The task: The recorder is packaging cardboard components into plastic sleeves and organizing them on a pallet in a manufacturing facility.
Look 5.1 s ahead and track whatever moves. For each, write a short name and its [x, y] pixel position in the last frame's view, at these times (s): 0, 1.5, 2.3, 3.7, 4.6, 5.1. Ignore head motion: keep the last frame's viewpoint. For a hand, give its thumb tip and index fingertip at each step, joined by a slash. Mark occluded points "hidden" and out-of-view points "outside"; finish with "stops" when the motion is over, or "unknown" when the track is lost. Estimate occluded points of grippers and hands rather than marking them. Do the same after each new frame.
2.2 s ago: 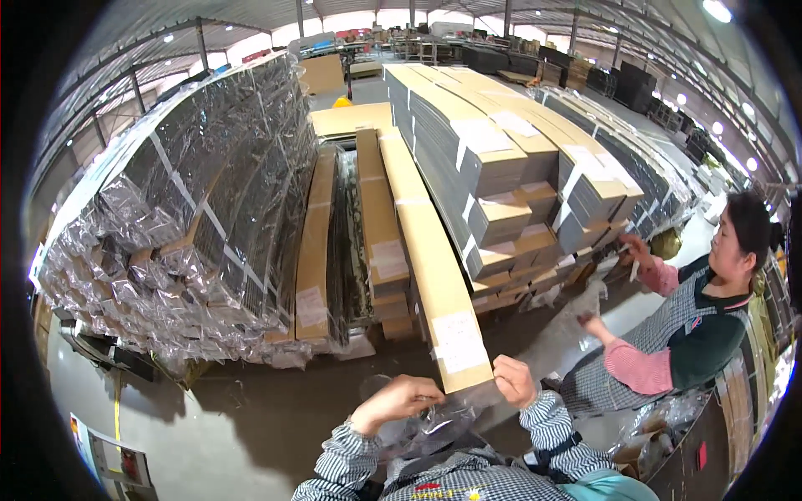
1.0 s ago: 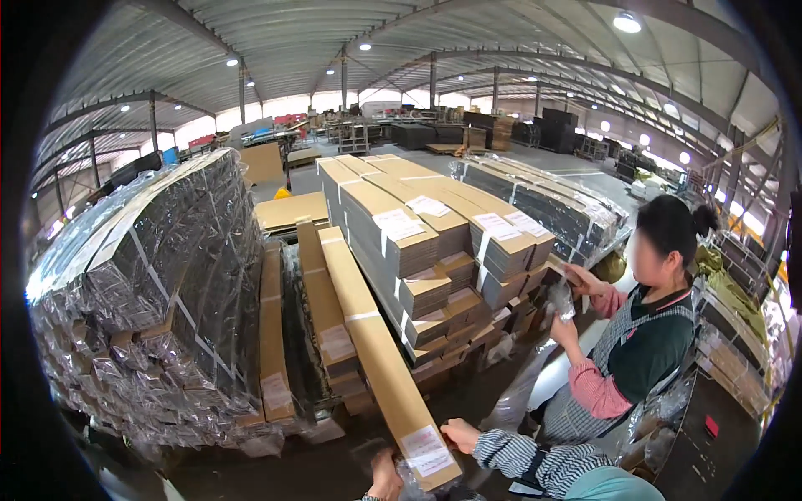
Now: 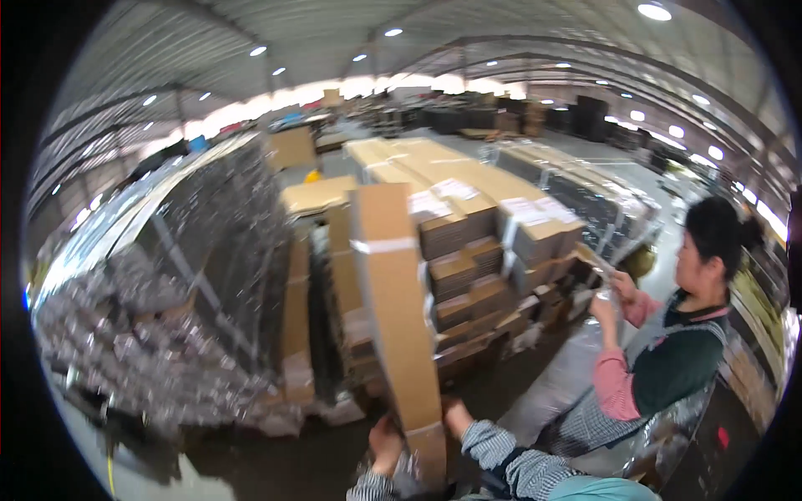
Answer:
long strapped cardboard bundle: [399, 319] [359, 457] [300, 303] [282, 307] stops
long strapped cardboard bundle: [345, 269] [345, 269] [345, 269] [345, 269] [363, 333] [351, 315]
bunch of clear plastic sleeves: [403, 476] [332, 486] [252, 454] [333, 499] [384, 477] hidden
left hand: [386, 431]/[384, 418] [318, 468]/[322, 480] [227, 425]/[219, 412] [328, 485]/[325, 483] [372, 436]/[377, 439] [342, 408]/[341, 405]
right hand: [429, 412]/[422, 407] [375, 474]/[373, 448] [310, 282]/[315, 283] [372, 474]/[377, 484] [427, 421]/[422, 421] [401, 403]/[402, 402]

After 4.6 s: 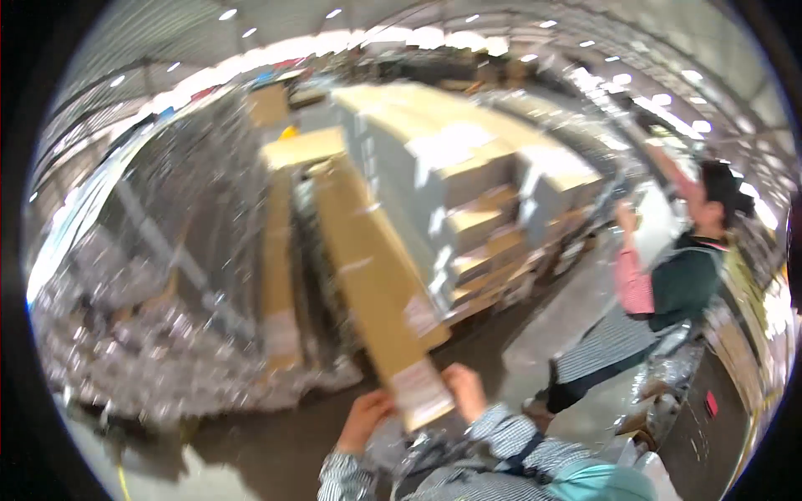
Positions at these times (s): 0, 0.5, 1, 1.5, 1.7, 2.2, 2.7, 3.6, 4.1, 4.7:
long strapped cardboard bundle: [370, 294] [353, 278] [342, 277] [329, 254] [344, 252] [396, 397] [376, 417] [297, 270] [260, 265] [260, 265]
long strapped cardboard bundle: [401, 269] [401, 269] [401, 269] [401, 269] [401, 269] [401, 269] [401, 269] [401, 269] [401, 269] [373, 291]
bunch of clear plastic sleeves: [407, 448] hidden hidden hidden hidden [361, 466] [353, 459] [299, 479] [313, 439] [352, 461]
left hand: [391, 406]/[396, 408] [354, 379]/[353, 375] [376, 386]/[384, 381] [371, 405]/[378, 396] [361, 408]/[367, 398] [359, 424]/[350, 406] [358, 432]/[359, 431] [255, 442]/[240, 430] [278, 423]/[261, 405] [305, 425]/[289, 408]
right hand: [446, 384]/[441, 385] [417, 367]/[417, 367] [437, 377]/[441, 379] [405, 393]/[401, 387] [406, 398]/[402, 394] [406, 397]/[404, 390] [398, 385]/[398, 382] [317, 264]/[317, 259] [325, 299]/[332, 277] [407, 411]/[402, 379]

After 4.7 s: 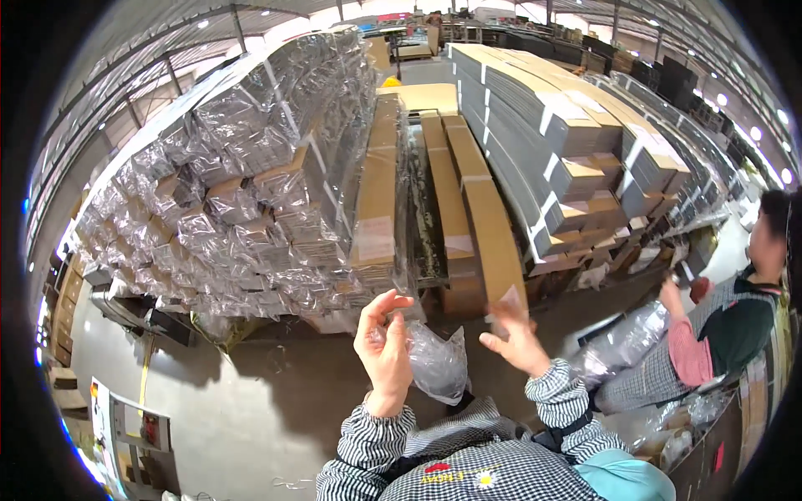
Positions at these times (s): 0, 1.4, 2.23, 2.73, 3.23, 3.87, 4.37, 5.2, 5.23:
long strapped cardboard bundle: [489, 213] [496, 219] [487, 216] [503, 206] [496, 310] [455, 328] [452, 166] [370, 168] [370, 168]
bunch of clear plastic sleeves: [435, 361] [488, 359] [468, 343] [433, 341] [432, 338] [428, 332] [383, 370] [384, 306] [388, 303]
left hand: [401, 314]/[392, 293] [487, 323]/[489, 325] [469, 293]/[471, 298] [476, 332]/[473, 333] [467, 319]/[462, 295] [345, 301]/[342, 275] [364, 313]/[369, 303] [368, 297]/[360, 279] [370, 296]/[362, 277]
right hand: [487, 338]/[493, 304] [541, 319]/[539, 322] [520, 286]/[515, 294] [507, 328]/[503, 324] [628, 314]/[628, 308] [491, 392]/[497, 329] [473, 195]/[468, 193] [447, 246]/[457, 223] [447, 250]/[456, 224]

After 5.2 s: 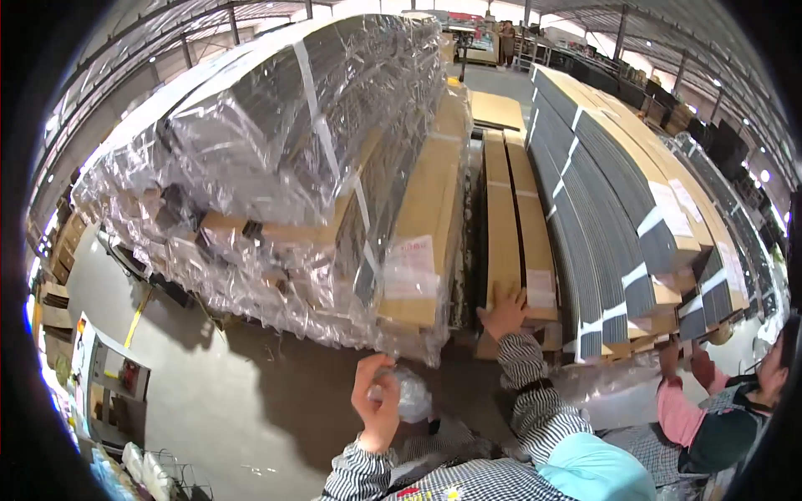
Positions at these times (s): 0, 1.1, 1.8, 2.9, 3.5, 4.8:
long strapped cardboard bundle: [503, 228] [457, 318] [506, 335] [514, 330] [514, 330] [505, 235]
bunch of clear plastic sleeves: [409, 396] [426, 470] [432, 472] outside [464, 454] [422, 392]
left hand: [388, 379]/[384, 360] [394, 453]/[404, 454] [420, 445]/[428, 444] [434, 482]/[426, 492] [474, 428]/[477, 431] [460, 375]/[458, 367]
right hand: [481, 310]/[498, 283] [446, 384]/[474, 360] [502, 440]/[521, 401] [520, 487]/[517, 494] [530, 425]/[528, 425] [503, 370]/[501, 373]

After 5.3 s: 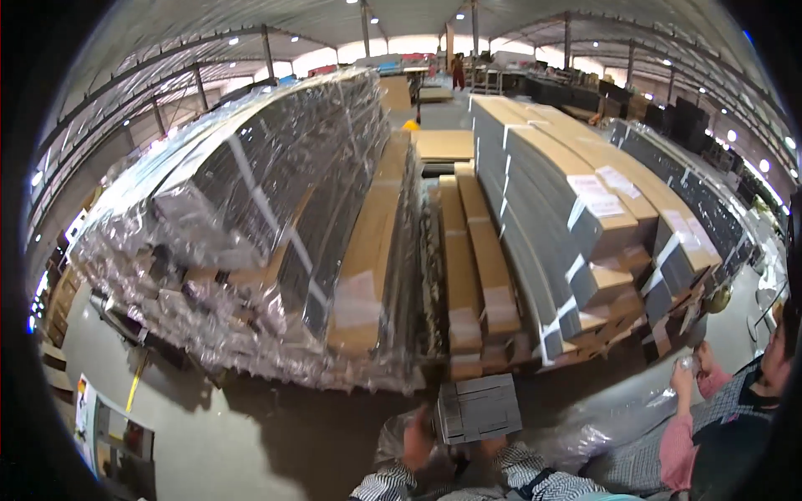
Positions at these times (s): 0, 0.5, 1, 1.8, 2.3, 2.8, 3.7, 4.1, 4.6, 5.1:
long strapped cardboard bundle: [477, 410] [445, 428] [445, 428] [437, 241] [362, 238] stops
long strapped cardboard bundle: [489, 250] [489, 250] [489, 250] [489, 250] [489, 250] [486, 256] [488, 317] stops
bunch of clear plastic sleeves: [396, 441] [417, 451] [398, 473] [329, 472] [356, 422] [392, 413] [431, 482] [449, 479] [464, 464] [465, 451]
left hand: [430, 424]/[426, 403] [412, 426]/[412, 407] [398, 435]/[398, 427] [292, 428]/[285, 417] [336, 408]/[329, 396] [363, 387]/[359, 373] [404, 452]/[407, 447] [432, 450]/[440, 455] [452, 453]/[456, 450] [460, 422]/[460, 417]
right hand: [481, 411]/[484, 405] [483, 411]/[486, 410] [486, 436]/[488, 429] [463, 249]/[473, 229] [417, 235]/[421, 225] [490, 331]/[502, 304] [458, 452]/[457, 442] [491, 456]/[496, 465] [516, 451]/[513, 448] [511, 407]/[512, 406]

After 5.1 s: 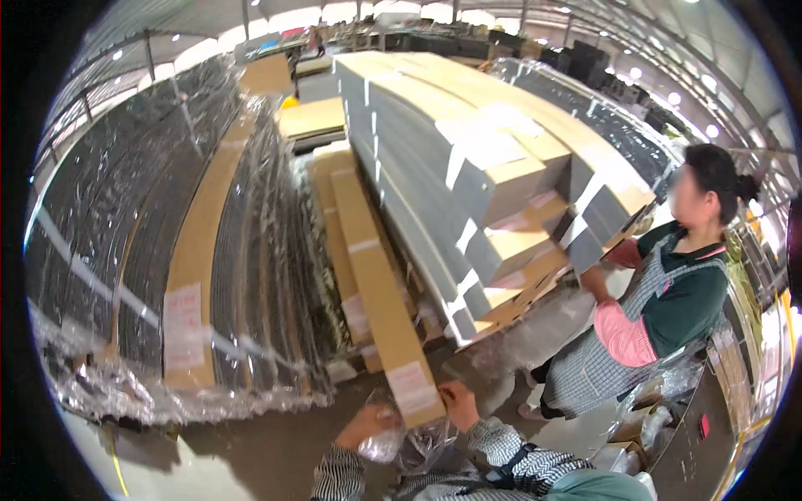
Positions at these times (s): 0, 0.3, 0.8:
long strapped cardboard bundle: [376, 294] [370, 275] [366, 303]
bunch of clear plastic sleeves: [407, 445] [399, 429] [357, 403]
left hand: [390, 416]/[389, 410] [372, 378]/[368, 372] [363, 389]/[366, 397]
right hand: [438, 387]/[439, 384] [424, 353]/[424, 351] [414, 367]/[412, 375]

